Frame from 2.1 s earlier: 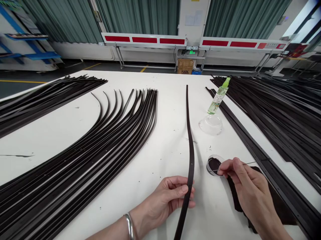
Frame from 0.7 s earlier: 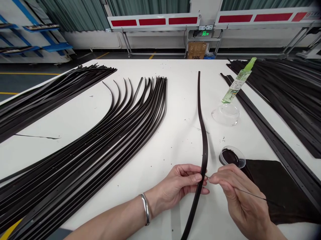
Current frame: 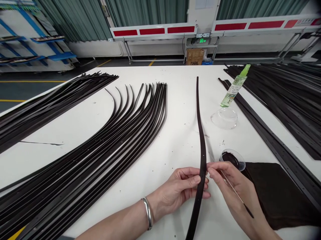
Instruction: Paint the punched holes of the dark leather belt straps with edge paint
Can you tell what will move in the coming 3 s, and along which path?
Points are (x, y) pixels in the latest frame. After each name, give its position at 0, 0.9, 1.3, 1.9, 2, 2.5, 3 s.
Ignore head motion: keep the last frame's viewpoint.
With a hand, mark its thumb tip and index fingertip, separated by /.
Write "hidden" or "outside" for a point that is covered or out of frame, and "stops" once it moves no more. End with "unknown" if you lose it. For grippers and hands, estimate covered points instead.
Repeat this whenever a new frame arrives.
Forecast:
thin metal paint applicator: (235, 191) (256, 156) (249, 156) (251, 173) (252, 178) (246, 191) (241, 195)
right hand: (212, 174)/(210, 169) (245, 155)/(238, 161) (240, 156)/(236, 162) unknown

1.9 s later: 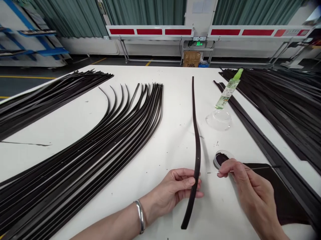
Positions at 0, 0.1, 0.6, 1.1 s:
thin metal paint applicator: (243, 174) (244, 179) (238, 192) (234, 196)

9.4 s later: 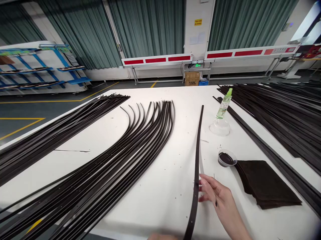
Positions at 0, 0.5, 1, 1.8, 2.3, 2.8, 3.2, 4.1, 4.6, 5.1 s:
dark leather belt strap: (197, 170) (204, 164) (204, 153) (204, 150) (205, 150) (205, 152) stops
thin metal paint applicator: hidden (222, 197) (265, 155) (238, 151) (250, 148) (240, 154) (233, 162) (233, 164) (232, 164) (233, 159)
right hand: (204, 183)/(198, 178) (206, 188)/(201, 180) (249, 148)/(243, 151) (231, 152)/(230, 159) (240, 148)/(236, 155) (234, 157)/(224, 162) (225, 165)/(217, 163) (221, 166)/(213, 163) (221, 167)/(214, 163) (222, 154)/(218, 152)

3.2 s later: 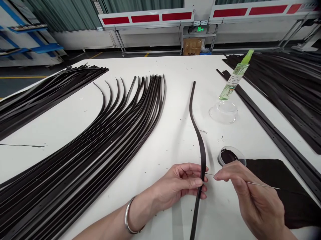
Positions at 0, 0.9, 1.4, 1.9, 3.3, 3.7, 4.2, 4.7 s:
thin metal paint applicator: (252, 183) (250, 187) (250, 187) (250, 175) (251, 154) (273, 154) (265, 176) (254, 155)
left hand: (203, 182)/(209, 172) (206, 184)/(210, 173) (205, 183)/(209, 173) (204, 183)/(210, 172) (201, 178)/(204, 173) (199, 178)/(202, 172) (201, 181)/(203, 173) (200, 178)/(201, 169)
right hand: (233, 182)/(223, 183) (227, 183)/(216, 182) (227, 184)/(217, 182) (230, 163)/(223, 157) (240, 154)/(238, 164) (265, 153)/(250, 160) (250, 170)/(232, 177) (240, 155)/(239, 165)

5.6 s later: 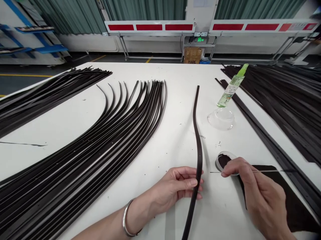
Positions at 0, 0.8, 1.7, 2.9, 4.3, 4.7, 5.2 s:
thin metal paint applicator: hidden (239, 187) (251, 182) (248, 159) (243, 189) (240, 190) (238, 193)

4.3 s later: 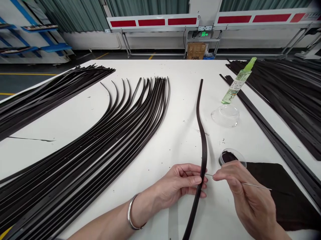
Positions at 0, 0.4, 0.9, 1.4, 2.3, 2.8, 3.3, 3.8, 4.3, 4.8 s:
thin metal paint applicator: (248, 185) (245, 186) (243, 189) (249, 178) (269, 160) (252, 157) (261, 158) (252, 187) (249, 187) (243, 189)
right hand: (229, 180)/(217, 181) (224, 182)/(214, 183) (222, 183)/(213, 183) (233, 174)/(221, 167) (255, 153)/(242, 162) (242, 153)/(240, 165) (260, 154)/(244, 163) (237, 182)/(226, 188) (228, 183)/(218, 187) (225, 185)/(214, 186)

